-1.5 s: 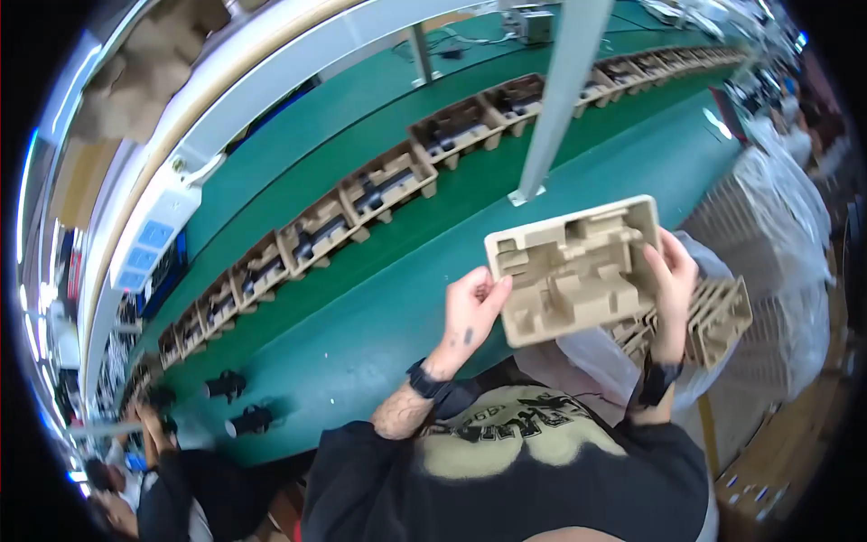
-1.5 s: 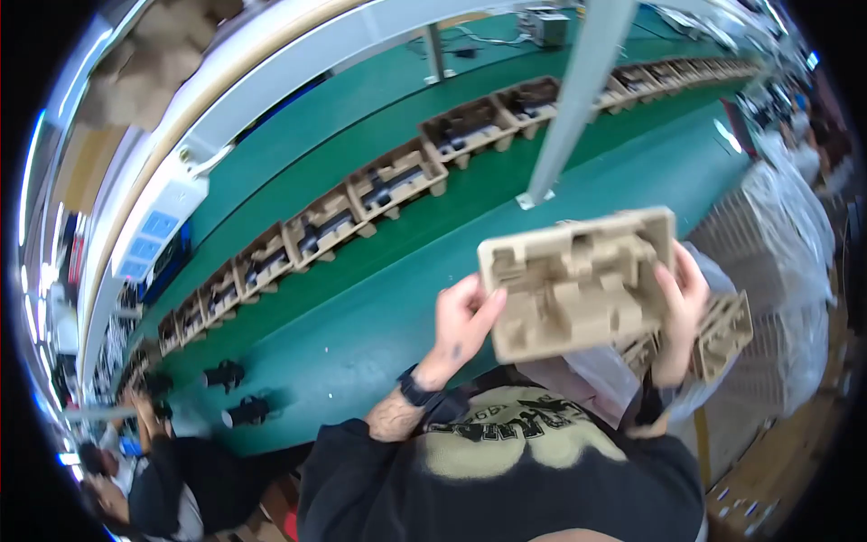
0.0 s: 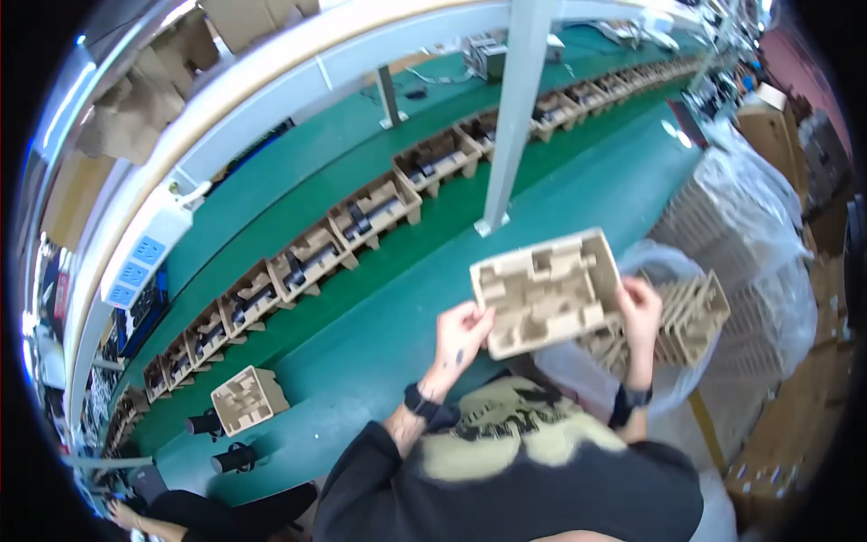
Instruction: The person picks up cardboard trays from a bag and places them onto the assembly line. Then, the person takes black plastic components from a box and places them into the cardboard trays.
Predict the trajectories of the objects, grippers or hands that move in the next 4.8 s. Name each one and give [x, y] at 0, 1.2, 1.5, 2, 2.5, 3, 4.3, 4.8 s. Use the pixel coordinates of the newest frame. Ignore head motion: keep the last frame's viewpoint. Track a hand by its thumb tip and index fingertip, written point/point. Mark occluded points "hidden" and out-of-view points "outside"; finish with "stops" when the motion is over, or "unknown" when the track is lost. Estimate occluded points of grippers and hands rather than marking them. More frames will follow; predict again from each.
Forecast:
stack of cardboard trays: [547, 293] [397, 358] [332, 387] [311, 389] [283, 439] [305, 444] [463, 369] [400, 381]
cardboard tray: hidden hidden hidden hidden hidden [274, 445] [285, 379] [238, 415]
left hand: [494, 309]/[488, 323] [357, 406]/[353, 415] [296, 415]/[294, 416] [292, 406]/[298, 395] [260, 435]/[258, 414] [236, 456]/[238, 437] [311, 362]/[307, 359] [260, 401]/[246, 399]
right hand: [614, 288]/[614, 281] [472, 330]/[476, 323] [370, 417]/[378, 404] [360, 409]/[291, 367] [339, 464]/[267, 419] [358, 488]/[300, 433] [510, 348]/[510, 336] [443, 356]/[430, 325]

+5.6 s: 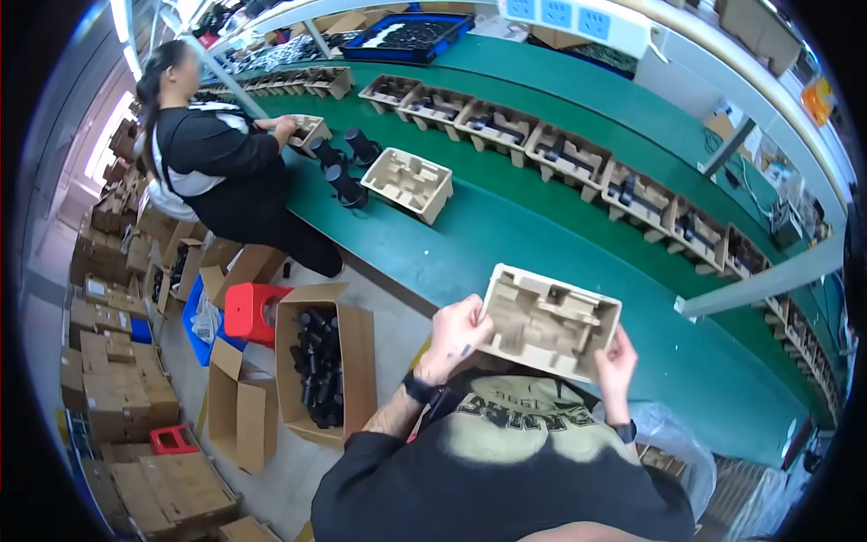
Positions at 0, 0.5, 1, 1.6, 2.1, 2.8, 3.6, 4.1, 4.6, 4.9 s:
stack of cardboard trays: [549, 322] [543, 308] [535, 290] [519, 299] [503, 271] [481, 241] [439, 229] [449, 217] [445, 216] [458, 219]
left hand: [484, 324]/[481, 321] [515, 292]/[515, 296] [505, 271]/[506, 260] [481, 267]/[486, 252] [460, 242]/[466, 230] [436, 231]/[448, 217] [394, 210]/[404, 205] [390, 212]/[396, 203] [383, 229]/[382, 217] [387, 248]/[390, 247]
right hand: [605, 352]/[621, 319] [560, 351]/[548, 285] [577, 332]/[551, 263] [564, 345]/[546, 277] [548, 324]/[526, 257] [501, 274]/[486, 214] [450, 278]/[450, 212] [443, 280]/[451, 222] [441, 288]/[460, 234] [504, 202]/[537, 150]

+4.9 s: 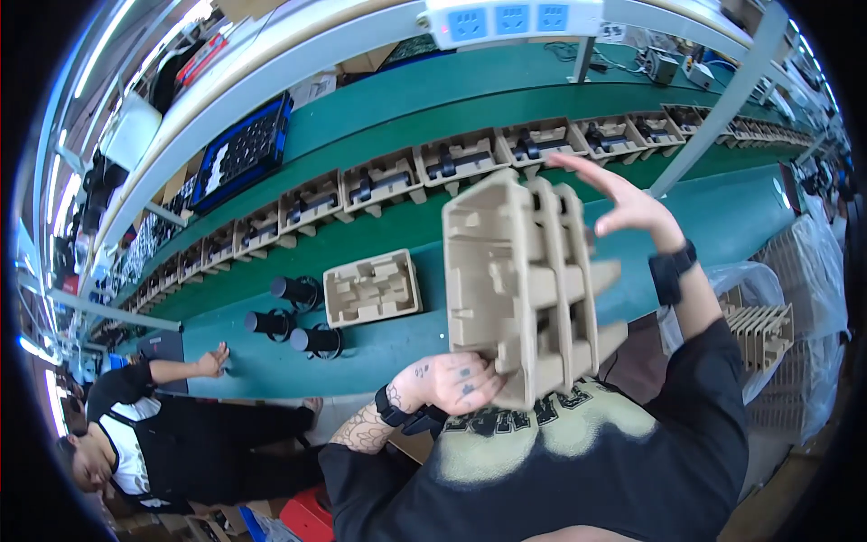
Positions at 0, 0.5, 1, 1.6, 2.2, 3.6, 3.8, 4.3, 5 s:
stack of cardboard trays: [526, 289] [533, 302] [522, 328] [578, 320] [528, 300] [633, 230] [578, 270] [588, 263] [596, 284]
cardboard tray: hidden hidden hidden hidden hidden [544, 285] [415, 361] [411, 356] [377, 348]
left hand: [486, 378]/[493, 375] [457, 360]/[464, 340] [486, 322]/[492, 302] [524, 329]/[525, 321] [491, 319]/[487, 316] [505, 350]/[496, 338] [459, 400]/[450, 400] [449, 379]/[451, 380] [544, 294]/[525, 287]
right hand: [605, 242]/[560, 162] [606, 329]/[546, 222] [582, 339]/[537, 289] [639, 333]/[600, 290] [657, 277]/[645, 220] [667, 223]/[656, 196] [633, 264]/[625, 238] [639, 253]/[630, 233] [631, 248]/[618, 224]

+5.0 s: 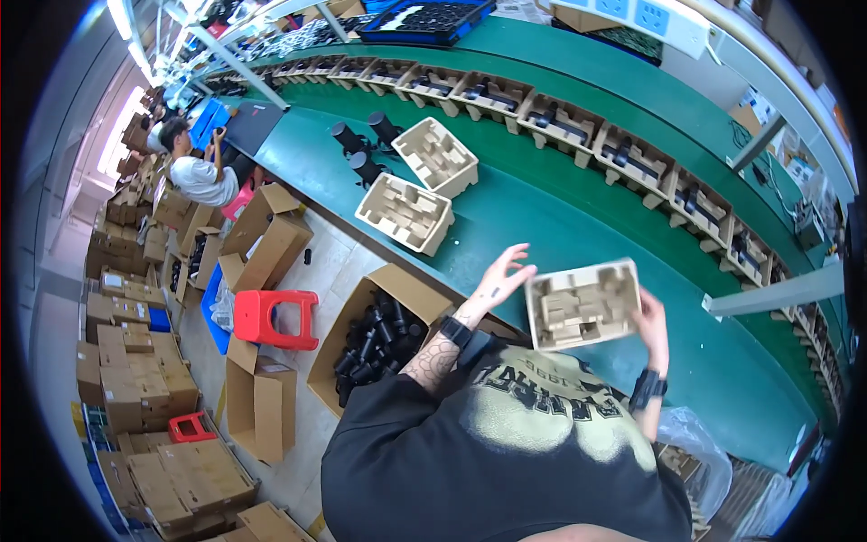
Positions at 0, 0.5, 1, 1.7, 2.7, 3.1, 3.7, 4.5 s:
stack of cardboard trays: [584, 305] [573, 291] [589, 320] [474, 255] stops
cardboard tray: [435, 156] [435, 156] [435, 156] [435, 156] [427, 157] [394, 133] stops
cardboard tray: hidden hidden hidden [583, 208] [517, 206] [493, 186] [463, 165] [463, 165]
black plastic component: [366, 169] [366, 169] [366, 169] [366, 169] [366, 169] [363, 163] [388, 156] [395, 126]
black plastic component: [385, 131] [385, 131] [385, 131] [385, 131] [385, 131] [385, 131] [385, 131] [382, 151]
left hand: [530, 261]/[525, 249] [541, 309]/[539, 313] [545, 289]/[539, 286] [525, 272]/[520, 258] [475, 198]/[467, 186] [375, 159]/[364, 151] [386, 202]/[388, 191] [363, 145]/[372, 148]
right hand: [632, 304]/[638, 277] [607, 329]/[621, 315] [639, 337]/[655, 321] [626, 234]/[637, 212] [547, 217]/[563, 198] [505, 177]/[513, 161] [397, 182]/[416, 143] [403, 168]/[416, 147]

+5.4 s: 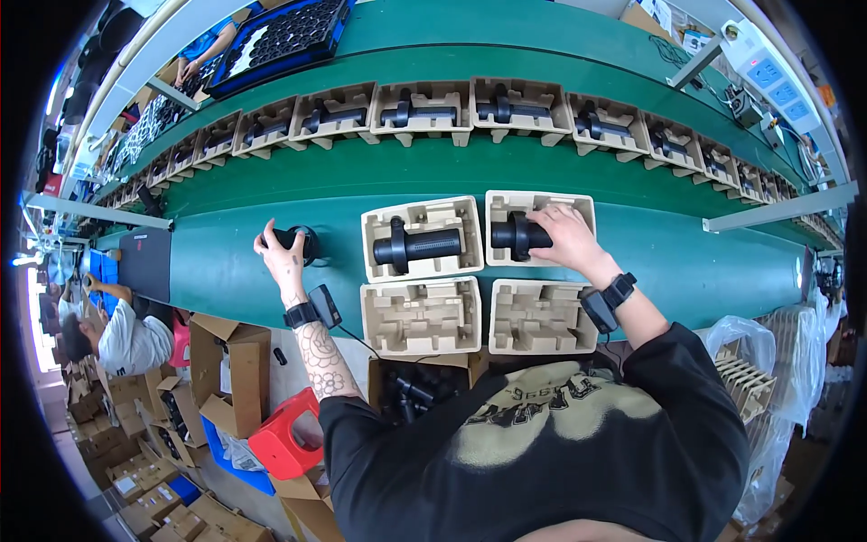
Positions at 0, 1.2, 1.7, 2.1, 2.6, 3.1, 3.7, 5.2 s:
stack of cardboard trays: [542, 317] [542, 317] [542, 317] [542, 317] [542, 317] [542, 317] [542, 317] [326, 274]
cardboard tray: [421, 317] [421, 317] [421, 317] [421, 317] [412, 310] [357, 305] [311, 223] [341, 217]
cardboard tray: [540, 228] [540, 228] [540, 228] [540, 228] [526, 228] [528, 223] [514, 226] [545, 225]
black plastic component: [524, 234] [516, 233] [516, 233] [516, 233] [515, 229] [514, 225] [501, 230] [542, 230]
black plastic component: [291, 244] [409, 319] [390, 308] [405, 308] [406, 313] [351, 308] [304, 226] [326, 216]
left hand: [289, 233]/[268, 225] [413, 335]/[435, 321] [382, 333]/[357, 321] [401, 314]/[380, 295] [411, 311]/[384, 294] [405, 313]/[392, 286] [359, 211]/[348, 203] [341, 314]/[342, 300]
right hand: [537, 257]/[534, 223] [468, 326]/[441, 272] [418, 321]/[394, 288] [421, 324]/[411, 292] [530, 266]/[521, 248] [532, 263]/[514, 247] [516, 270]/[502, 256] [640, 334]/[637, 323]

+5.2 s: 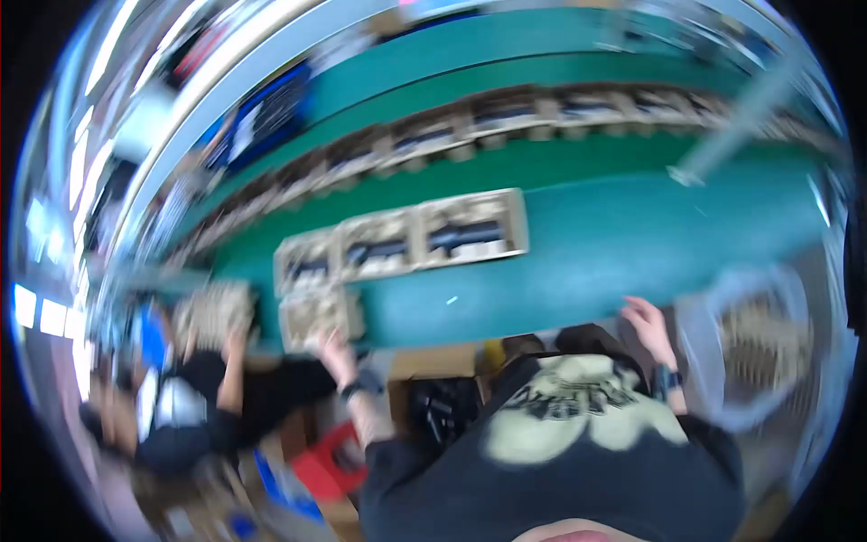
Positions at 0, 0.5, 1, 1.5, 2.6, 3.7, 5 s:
stack of cardboard trays: [320, 317] [347, 320] stops
tall stack of cardboard trays: [765, 346] [800, 352] [791, 344] [790, 351] [718, 191] [735, 240] [728, 226]
cardboard tray: hidden hidden hidden hidden hidden [590, 325] [444, 337]
left hand: [339, 349]/[339, 337] [370, 357]/[344, 334] [771, 338]/[775, 324] [795, 341]/[782, 325] [704, 190]/[681, 192] [527, 366]/[523, 347] [709, 217]/[698, 224]
right hand: [627, 313]/[623, 303] [779, 366]/[787, 371] [804, 360]/[809, 359] [787, 374]/[777, 360] [745, 155]/[741, 158] [632, 325]/[637, 324] [767, 214]/[762, 206]

